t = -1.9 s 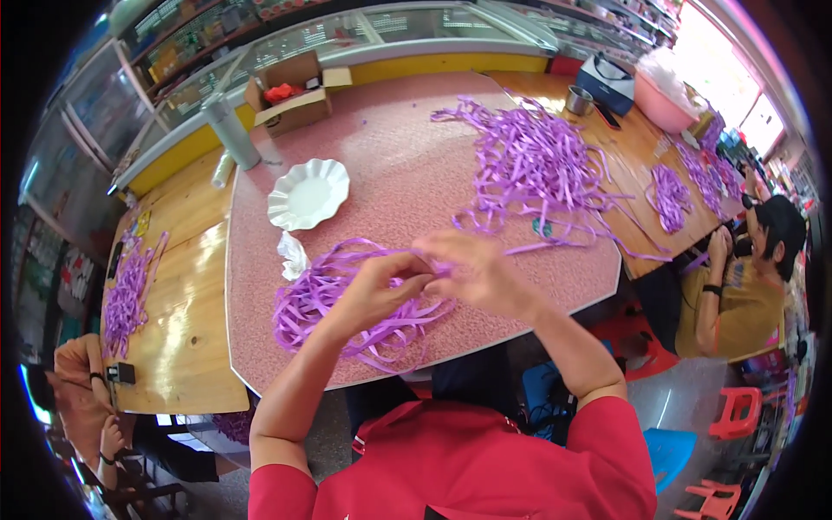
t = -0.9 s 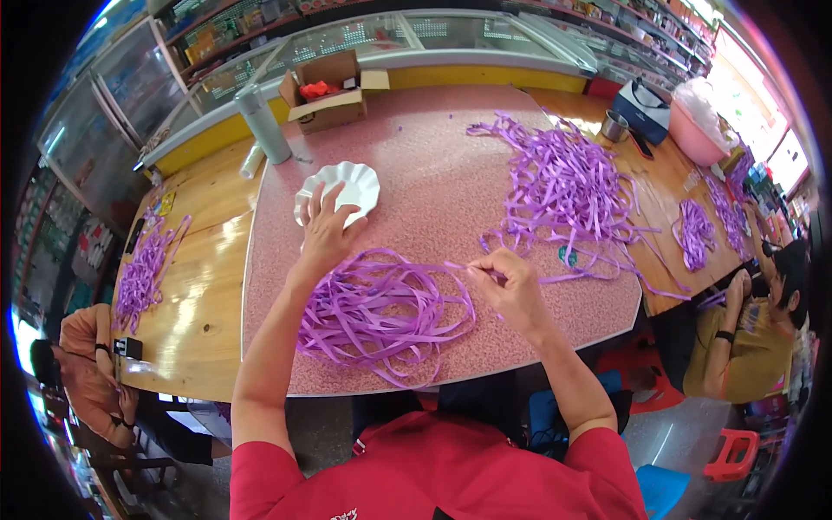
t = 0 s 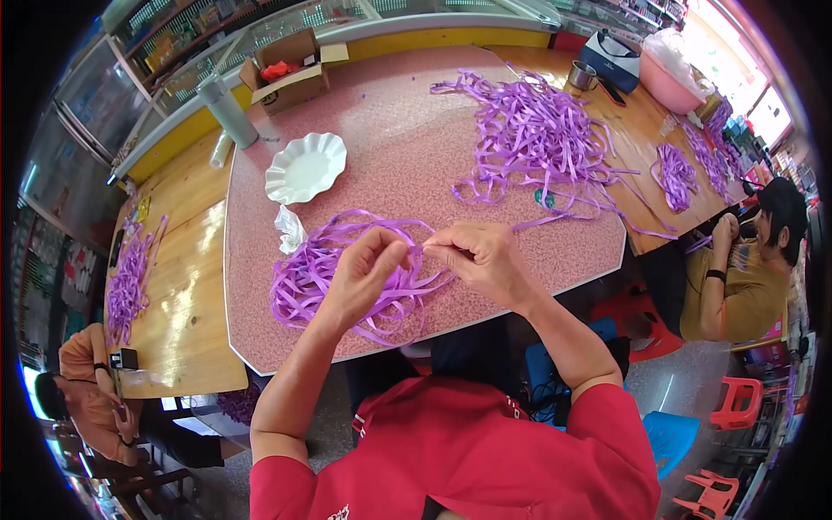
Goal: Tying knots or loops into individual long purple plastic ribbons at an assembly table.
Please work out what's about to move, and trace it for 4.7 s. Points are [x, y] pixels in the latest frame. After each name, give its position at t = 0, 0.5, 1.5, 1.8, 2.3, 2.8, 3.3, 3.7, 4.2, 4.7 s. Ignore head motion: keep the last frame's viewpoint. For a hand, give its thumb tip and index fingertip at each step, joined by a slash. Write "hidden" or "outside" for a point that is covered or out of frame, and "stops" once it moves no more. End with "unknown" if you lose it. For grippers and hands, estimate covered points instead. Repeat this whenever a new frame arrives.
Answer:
long purple ribbon: [419, 247] [423, 258] [428, 265] [429, 276] [423, 258] [421, 258] [418, 260] [420, 257] stops
left hand: [404, 244]/[408, 255] [420, 255]/[412, 259] [425, 261]/[423, 271] [420, 278]/[419, 278] [414, 270]/[409, 263] [422, 277]/[416, 270] [402, 253]/[416, 253] [416, 263]/[415, 254] [423, 261]/[416, 250] [417, 262]/[411, 254]
right hand: [432, 251]/[431, 244] [439, 263]/[436, 255] [437, 271]/[438, 261] [439, 277]/[439, 271] [434, 265]/[430, 267] [427, 261]/[422, 268] [433, 271]/[430, 263] [429, 266]/[430, 259] [436, 254]/[429, 259] [433, 260]/[425, 256]

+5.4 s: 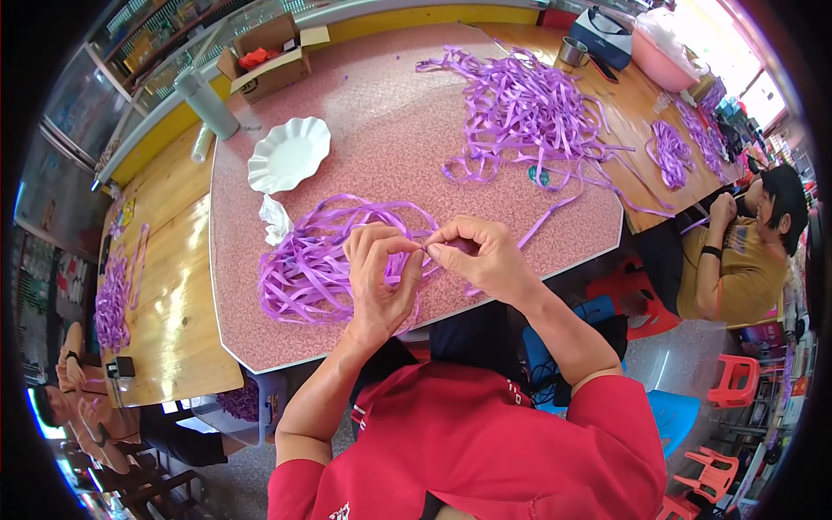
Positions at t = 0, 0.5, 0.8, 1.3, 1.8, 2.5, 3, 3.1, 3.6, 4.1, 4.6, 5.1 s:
long purple ribbon: [424, 247] [430, 252] [411, 278] [503, 250] [491, 304] [443, 259] [443, 225] [450, 221] [463, 217] [478, 233] [475, 206] [440, 215]
left hand: [418, 252]/[412, 246] [424, 260]/[417, 242] [400, 293]/[395, 289] [332, 244]/[310, 204] [475, 277]/[499, 238] [394, 271]/[404, 256] [222, 265]/[232, 274] [203, 269]/[212, 283] [220, 247]/[202, 235] [512, 221]/[540, 209] [322, 207]/[346, 185] [268, 216]/[287, 194]
right hand: [432, 252]/[428, 245] [436, 253]/[437, 253] [425, 286]/[430, 283] [553, 208]/[551, 198] [476, 263]/[469, 269] [485, 263]/[476, 261] [541, 216]/[536, 216] [554, 212]/[550, 213] [566, 205]/[558, 201] [540, 247]/[535, 225] [655, 218]/[651, 191] [658, 199]/[657, 180]

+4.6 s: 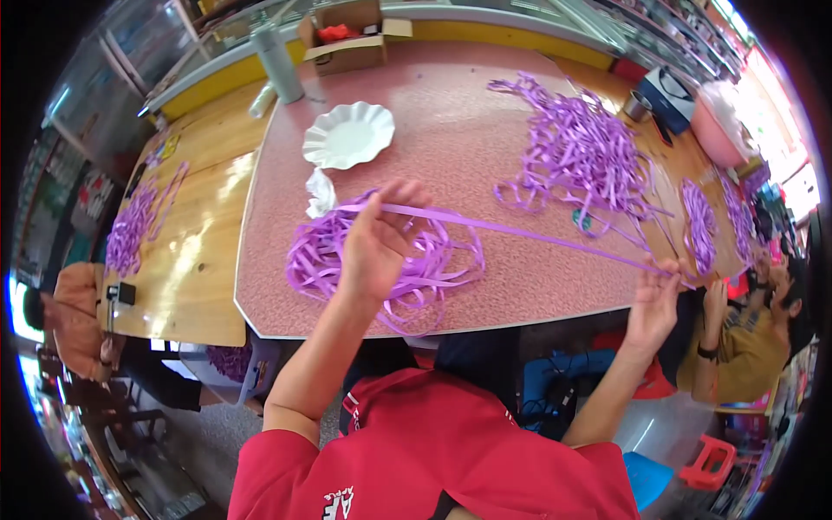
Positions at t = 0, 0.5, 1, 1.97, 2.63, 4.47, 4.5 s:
long purple ribbon: [520, 233] [483, 232] [457, 240] [477, 249] [490, 262] stops
left hand: [374, 196]/[402, 180] [317, 189]/[342, 174] [466, 241]/[479, 239] [464, 247]/[465, 245] [470, 259]/[473, 251] [483, 267]/[484, 249] [484, 267]/[485, 248]
right hand: [679, 284]/[681, 258] [685, 267]/[688, 249] [480, 243]/[466, 227] [499, 238]/[492, 227] [510, 253]/[500, 231] [506, 250]/[496, 261] [505, 250]/[495, 261]

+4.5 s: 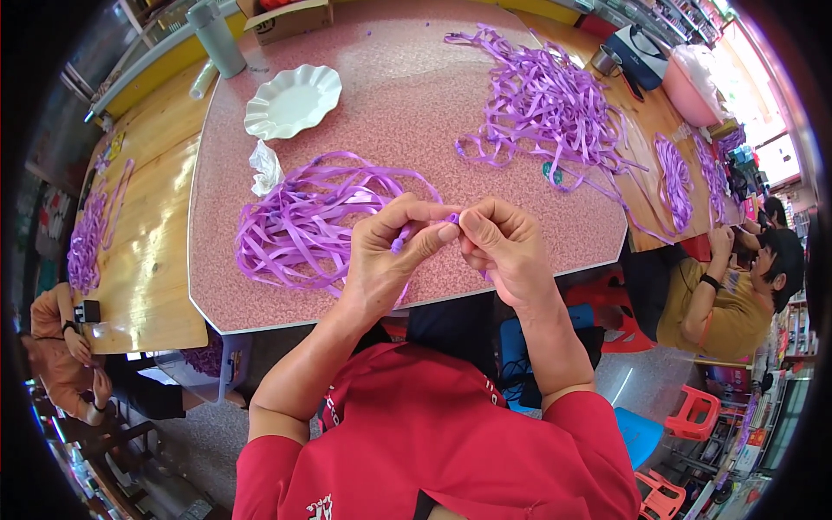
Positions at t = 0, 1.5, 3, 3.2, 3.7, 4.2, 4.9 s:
long purple ribbon: [452, 220] [514, 256] [447, 228] [444, 231] [446, 225] [444, 229] [450, 233]
left hand: [451, 231]/[450, 210] [432, 206]/[424, 146] [438, 228]/[440, 224] [437, 232]/[436, 231] [431, 227]/[432, 224] [434, 229]/[435, 228] [442, 239]/[441, 238]
right hand: [473, 211]/[463, 224] [438, 207]/[442, 198] [462, 240]/[456, 220] [458, 239]/[454, 224] [457, 234]/[461, 217] [455, 241]/[454, 225] [455, 244]/[457, 227]

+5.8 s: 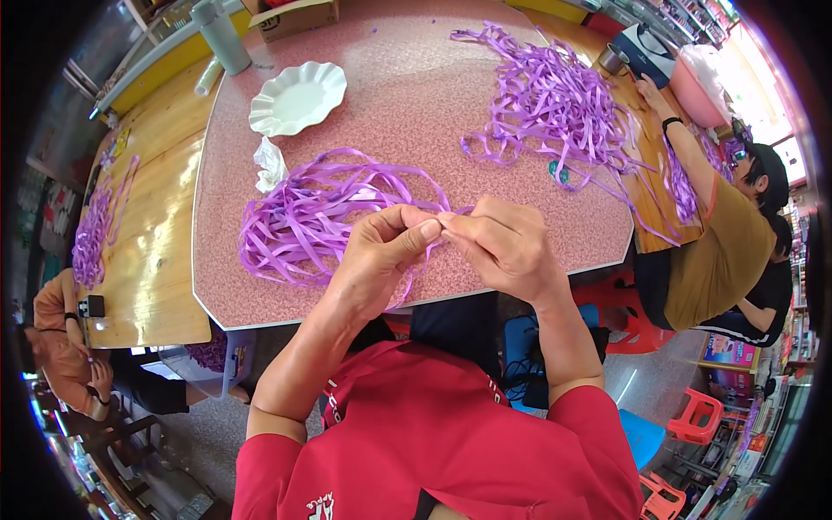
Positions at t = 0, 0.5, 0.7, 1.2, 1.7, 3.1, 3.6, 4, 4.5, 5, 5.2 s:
long purple ribbon: [442, 224] [452, 232] [455, 240] [449, 212] [454, 218] hidden hidden hidden hidden hidden hidden
long purple ribbon: hidden hidden hidden hidden hidden [504, 131] [453, 190] [408, 170] [448, 168] [440, 190] [438, 191]
left hand: [431, 225]/[430, 227] [435, 223]/[450, 234] [449, 233]/[451, 241] [429, 197]/[448, 220] [442, 223]/[444, 217] [488, 185]/[494, 157] [403, 188]/[406, 191] [390, 165]/[382, 173] [331, 109]/[317, 102] [438, 179]/[431, 207] [431, 188]/[430, 202]
right hand: [452, 234]/[446, 222] [455, 237]/[457, 221] [458, 250]/[463, 238] [457, 230]/[458, 204] [477, 224]/[470, 214] [551, 131]/[544, 131] [495, 181]/[493, 137] [432, 181]/[426, 166] [455, 174]/[453, 164] [450, 198]/[448, 187] [451, 203]/[449, 190]

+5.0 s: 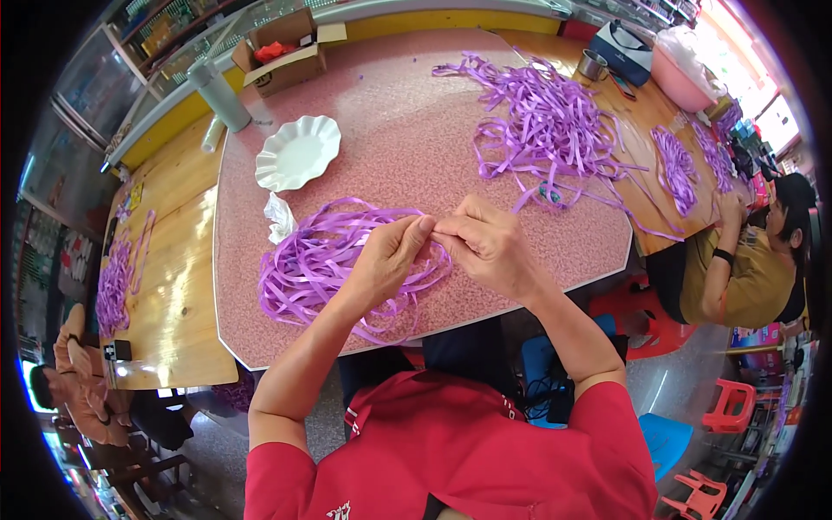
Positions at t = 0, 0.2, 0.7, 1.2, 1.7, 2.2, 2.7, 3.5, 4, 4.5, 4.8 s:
long purple ribbon: [433, 229] [431, 230] [435, 237] [519, 221] [513, 225] [510, 226] [514, 226] [509, 231] [503, 235] [501, 212] [499, 213]
left hand: [430, 219]/[428, 245] [424, 228]/[426, 240] [416, 258]/[410, 255] [422, 261]/[422, 255] [425, 251]/[417, 242] [407, 233]/[421, 229] [416, 243]/[417, 230] [414, 242]/[420, 234] [427, 249]/[412, 227] [423, 247]/[413, 241] [426, 254]/[414, 249]
right hand: [442, 235]/[439, 225] [444, 240]/[440, 228] [454, 226]/[446, 222] [434, 243]/[433, 248] [436, 236]/[426, 237] [436, 252]/[433, 243] [437, 242]/[436, 235] [443, 232]/[432, 236] [445, 235]/[440, 253] [441, 243]/[429, 235] [439, 251]/[436, 246]

